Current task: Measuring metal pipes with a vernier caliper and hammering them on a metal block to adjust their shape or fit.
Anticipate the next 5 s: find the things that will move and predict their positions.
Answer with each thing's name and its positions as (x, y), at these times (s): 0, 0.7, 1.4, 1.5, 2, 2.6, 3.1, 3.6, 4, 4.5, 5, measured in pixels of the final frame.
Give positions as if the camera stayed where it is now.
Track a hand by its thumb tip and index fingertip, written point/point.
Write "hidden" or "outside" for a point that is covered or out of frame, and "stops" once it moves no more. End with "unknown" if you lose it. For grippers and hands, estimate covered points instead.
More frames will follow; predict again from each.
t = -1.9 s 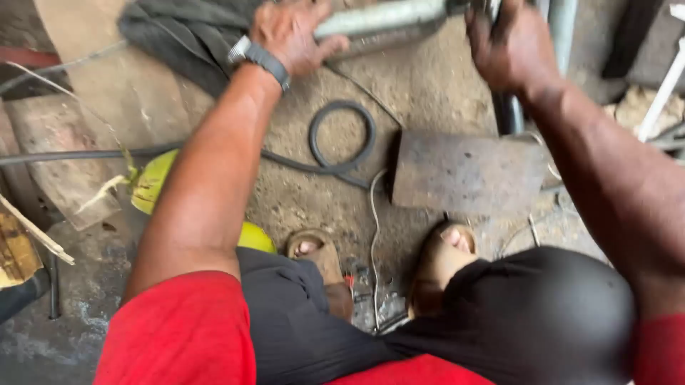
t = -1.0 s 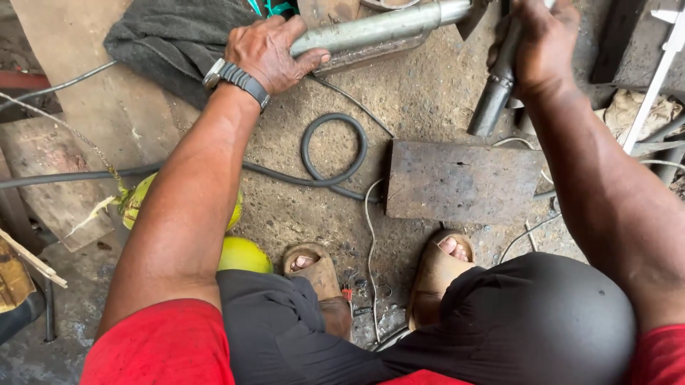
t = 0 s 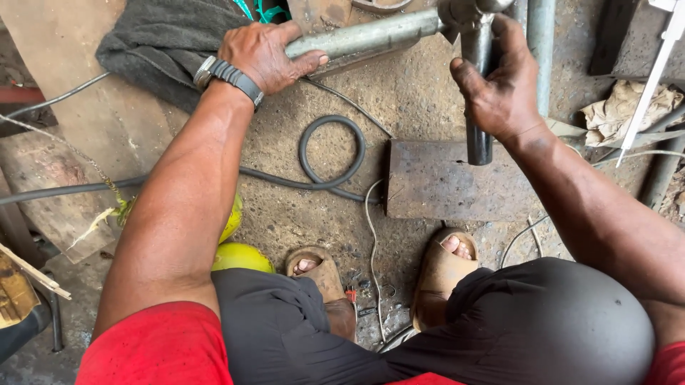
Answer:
galvanized pipe with welded seam: (337, 44) (326, 49) (328, 45) (331, 46) (329, 42) (326, 42) (329, 36) (330, 40) (321, 40) (335, 41) (378, 76)
metal hammer with pipe handle: (477, 73) (476, 61) (485, 74) (485, 73) (505, 71) (464, 65) (509, 69) (488, 68) (469, 72) (484, 166) (480, 194)
short steel tube with square plate: (446, 21) (437, 20) (441, 22) (448, 22) (450, 11) (427, 12) (453, 12) (446, 16) (449, 14) (452, 12) (536, 108)
left hand: (324, 56)/(301, 36) (324, 64)/(296, 51) (318, 43)/(285, 55) (318, 48)/(286, 52) (311, 66)/(297, 37) (311, 67)/(302, 30) (312, 56)/(298, 28) (315, 57)/(302, 32) (317, 51)/(306, 21) (305, 69)/(300, 31) (314, 78)/(324, 36)
right hand: (459, 62)/(479, 26) (454, 22)/(462, 21) (471, 42)/(476, 42) (475, 30)/(478, 20) (499, 18)/(499, 28) (446, 30)/(466, 36) (499, 44)/(506, 24) (472, 26)/(478, 8) (444, 52)/(458, 24) (465, 173)/(463, 136) (603, 69)/(523, 24)

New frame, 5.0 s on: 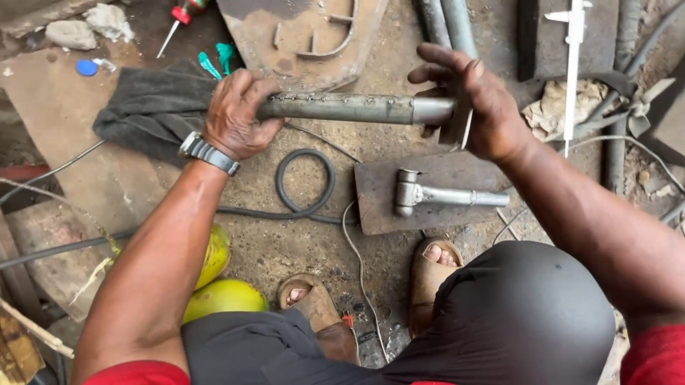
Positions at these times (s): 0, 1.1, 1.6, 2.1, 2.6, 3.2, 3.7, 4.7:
galvanized pipe with welded seam: (321, 107) (237, 47) (255, 56) (261, 48) (273, 46) (277, 84) (282, 79) (284, 79)
metal hammer with pipe handle: (445, 196) (445, 196) (445, 196) (445, 196) (445, 196) (445, 196) (445, 196) (415, 100)
short steel tube with square plate: (444, 111) (553, 110) (419, 152) (404, 120) (392, 65) (376, 57) (383, 62) (383, 57)
left hand: (276, 119)/(277, 84) (233, 35)/(227, 21) (248, 41)/(249, 25) (262, 37)/(255, 21) (270, 55)/(254, 26) (298, 100)/(292, 64) (306, 90)/(301, 62) (303, 92)/(301, 60)
right hand: (473, 72)/(422, 50) (545, 213)/(593, 46) (409, 236)/(459, 100) (388, 189)/(432, 74) (373, 116)/(398, 25) (385, 24)/(367, 55) (420, 136)/(424, 132) (410, 115)/(411, 102)

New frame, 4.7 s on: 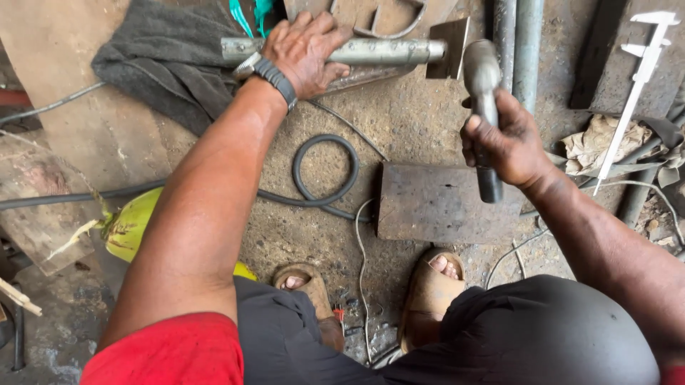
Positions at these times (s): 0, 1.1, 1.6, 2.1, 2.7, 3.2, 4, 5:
galvanized pipe with welded seam: (326, 50) (323, 52) (330, 60) (331, 57) (332, 54) (328, 52) hidden (347, 106)
metal hammer with pipe handle: (486, 115) (457, 89) (467, 94) (489, 117) (505, 107) (471, 98) (454, 93) (472, 238)
short steel tube with square plate: (442, 50) (432, 50) (427, 49) (435, 52) (445, 56) (441, 47) hidden (500, 130)
right hand: (468, 127)/(470, 112) (457, 77)/(452, 83) (455, 66)/(459, 80) (490, 100)/(486, 122) (486, 87)/(489, 94) (457, 89)/(449, 87) (441, 82)/(448, 84) (474, 162)/(515, 74)

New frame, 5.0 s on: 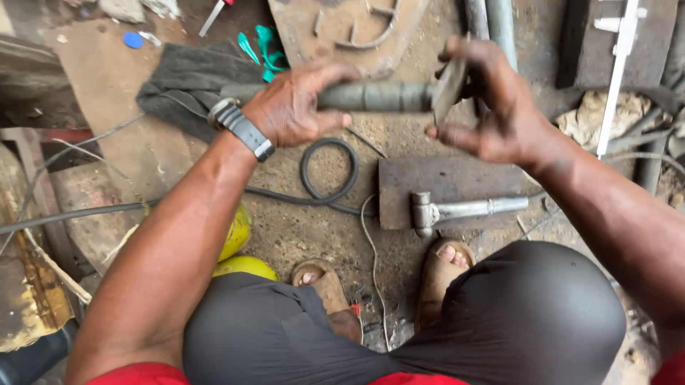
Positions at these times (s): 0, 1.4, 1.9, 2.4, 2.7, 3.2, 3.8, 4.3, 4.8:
galvanized pipe with welded seam: (326, 96) (336, 137) (349, 131) (319, 98) (310, 130) (301, 121) (293, 113) (278, 116) (276, 112)
short steel tube with square plate: (445, 94) (434, 108) stops
silver vernier caliper: (618, 73) (618, 76) (627, 42) outside (473, 10) (441, 56) (411, 95) (402, 95) (398, 86)
left hand: (348, 121)/(359, 83) (364, 161)/(349, 135) (375, 155)/(366, 126) (380, 138)/(365, 82) (359, 132)/(325, 116) (350, 115)/(321, 95) (336, 113)/(308, 76) (324, 106)/(270, 69) (314, 98)/(286, 78)
right hand: (435, 128)/(452, 45) (613, 124)/(622, 130) unknown

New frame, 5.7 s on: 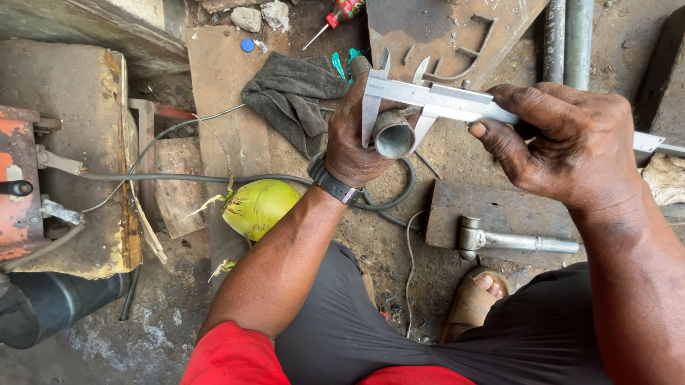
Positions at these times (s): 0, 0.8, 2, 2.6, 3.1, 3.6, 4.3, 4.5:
galvanized pipe with welded seam: (383, 118) (388, 141) (390, 140) (396, 164) (390, 154) (391, 152) (374, 156) (375, 171)
silver vernier caliper: (503, 112) (507, 120) (507, 114) (504, 122) (508, 125) (508, 123) (556, 60) (502, 82)
left hand: (419, 114)/(406, 96) (416, 154)/(415, 137) (411, 153)/(413, 136) (406, 172)/(414, 160) (407, 173)/(414, 163) (406, 171)/(416, 160) (394, 163)/(395, 142) (391, 155)/(385, 128)
right hand: (476, 123)/(492, 101) (476, 134)/(493, 107) (475, 129)/(489, 105) (475, 137)/(490, 110) (475, 140)/(489, 112) (474, 139)/(488, 111) (529, 76)/(547, 66) (484, 105)/(495, 124)

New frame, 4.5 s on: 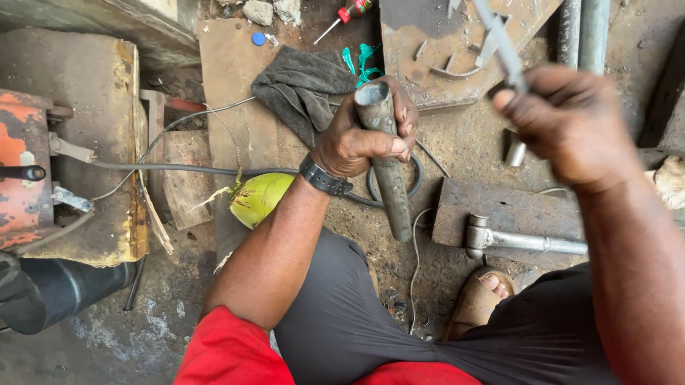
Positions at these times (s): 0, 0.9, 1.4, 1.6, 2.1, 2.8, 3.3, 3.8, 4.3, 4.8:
galvanized pipe with welded seam: (386, 163) (404, 161) (438, 118) (428, 109) (398, 87) (396, 91) (389, 93) (388, 92) (389, 92) (390, 86)
silver vernier caliper: (516, 77) (437, 136) (473, 106) (484, 76) (526, 88) (500, 99) (497, 97) (496, 97) (496, 98) (519, 87)
left hand: (403, 147)/(398, 119) (350, 56)/(363, 57) (436, 119)/(450, 110) (430, 116)/(436, 126) (378, 100)/(409, 101) (380, 105)/(421, 95) (375, 111)/(413, 96) (376, 110)/(412, 95) (374, 107)/(415, 91) (364, 102)/(419, 106)
right hand: (497, 100)/(507, 119) (410, 169)/(423, 177) (431, 95)/(443, 120) (458, 73)/(472, 104) (496, 99)/(513, 75) (472, 108)/(487, 72) (463, 108)/(475, 73) (462, 107)/(473, 72) (464, 106)/(479, 72) (504, 98)/(527, 64)

